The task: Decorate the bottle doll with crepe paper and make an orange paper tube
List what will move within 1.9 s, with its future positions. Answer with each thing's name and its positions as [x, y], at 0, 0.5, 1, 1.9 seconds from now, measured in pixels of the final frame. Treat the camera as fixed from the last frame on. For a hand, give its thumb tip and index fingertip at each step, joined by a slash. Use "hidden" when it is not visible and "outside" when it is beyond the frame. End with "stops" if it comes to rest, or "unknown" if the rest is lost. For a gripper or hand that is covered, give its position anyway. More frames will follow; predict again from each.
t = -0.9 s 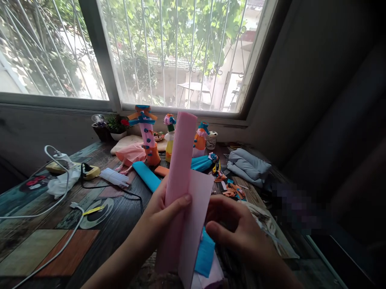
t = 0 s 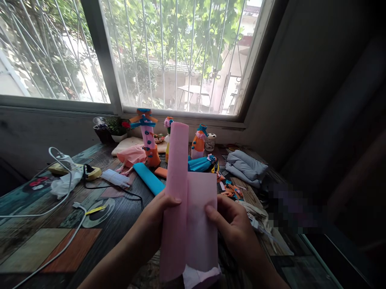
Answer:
pink crepe paper roll: [176, 201] [178, 203] [189, 205] [188, 204]
left hand: [185, 196]/[191, 187] [184, 198]/[185, 176] [189, 207]/[188, 178] [192, 223]/[195, 205]
right hand: [205, 206]/[199, 211] [213, 199]/[207, 202] [209, 204]/[208, 211] [204, 203]/[201, 203]

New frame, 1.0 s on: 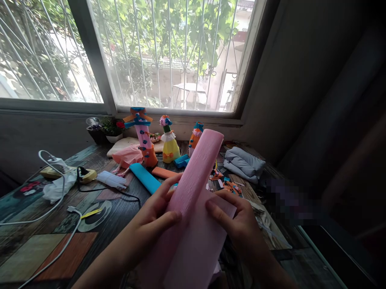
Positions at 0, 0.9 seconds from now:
left hand: [185, 207]/[184, 177] [189, 224]/[192, 204]
right hand: [206, 203]/[205, 209] [201, 202]/[198, 202]

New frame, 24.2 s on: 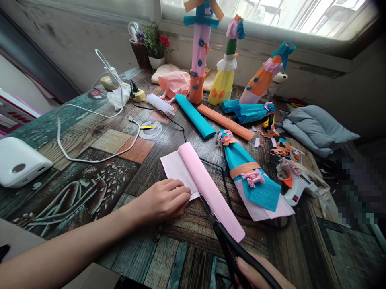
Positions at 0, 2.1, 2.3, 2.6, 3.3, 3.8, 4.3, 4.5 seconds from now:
pink crepe paper roll: [207, 189] [207, 189] [207, 189] [207, 189] [206, 191] [183, 140] [188, 123] [188, 123]
black scissors: hidden hidden hidden hidden [343, 243] [329, 224] [362, 236] hidden
small pink paper strip: hidden [194, 198] [193, 201] [193, 196] [207, 163] [179, 124] [258, 152] hidden
left hand: [186, 199]/[188, 202] [186, 198]/[189, 202] [186, 198]/[188, 201] [185, 195]/[188, 200] [201, 160]/[200, 167] [174, 124]/[173, 128] [254, 134]/[244, 151] unknown

